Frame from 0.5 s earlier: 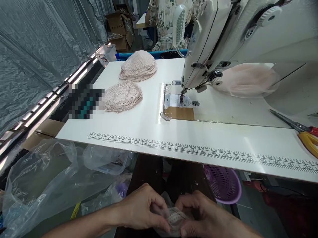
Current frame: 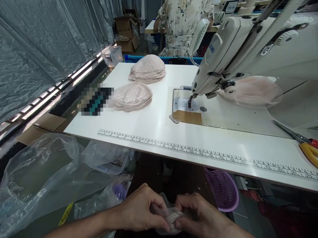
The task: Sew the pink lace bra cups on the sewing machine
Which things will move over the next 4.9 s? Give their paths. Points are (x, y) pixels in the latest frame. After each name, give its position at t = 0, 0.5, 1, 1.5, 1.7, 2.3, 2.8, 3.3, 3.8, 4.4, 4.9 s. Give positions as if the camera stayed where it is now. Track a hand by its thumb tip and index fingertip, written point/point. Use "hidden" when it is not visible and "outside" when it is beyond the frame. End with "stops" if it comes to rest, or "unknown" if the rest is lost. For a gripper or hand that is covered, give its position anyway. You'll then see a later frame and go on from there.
pink lace bra cup: (171, 219) (164, 217) (162, 217) (164, 213) (166, 210) (166, 210) (168, 207) (170, 212) (170, 212) (171, 216) (172, 222)
left hand: (173, 233)/(168, 225) (163, 231)/(160, 219) outside/(161, 222) (159, 222)/(161, 218) (165, 228)/(164, 217) (157, 221)/(168, 209) (148, 210)/(169, 210) (164, 230)/(168, 218) (169, 227)/(169, 218) (171, 233)/(165, 222) (175, 231)/(162, 229)
right hand: (176, 223)/(177, 218) (167, 217)/(171, 218) (167, 216)/(173, 218) (167, 206)/(176, 214) (165, 205)/(174, 213) (170, 212)/(177, 216) (174, 210)/(182, 211) (175, 213)/(181, 212) (174, 216)/(184, 213) (173, 217)/(177, 221) (180, 226)/(180, 223)

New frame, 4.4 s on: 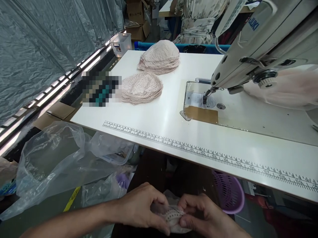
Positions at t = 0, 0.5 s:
left hand: (174, 236)/(168, 222) (178, 234)/(164, 229)
right hand: (176, 218)/(181, 222) (183, 228)/(183, 224)

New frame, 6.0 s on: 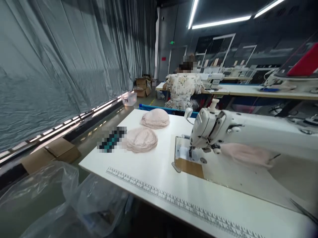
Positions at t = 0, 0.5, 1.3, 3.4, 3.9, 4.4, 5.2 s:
pink lace bra cup: (168, 228) (158, 163) (159, 118) (157, 116) stops

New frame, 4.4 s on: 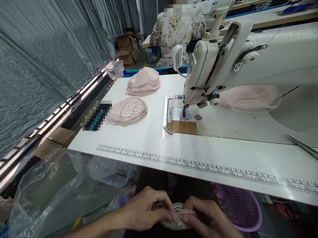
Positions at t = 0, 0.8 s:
left hand: (172, 218)/(172, 214) (168, 215)/(172, 207)
right hand: (180, 214)/(185, 221) (180, 207)/(193, 221)

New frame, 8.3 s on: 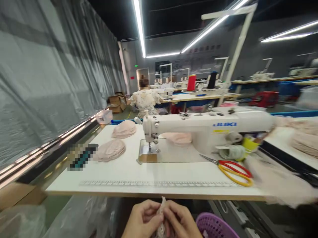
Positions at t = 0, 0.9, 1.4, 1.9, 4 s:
pink lace bra cup: (162, 223) hidden hidden (185, 149) (167, 157)
pink lace bra cup: hidden hidden hidden (117, 162) (134, 156)

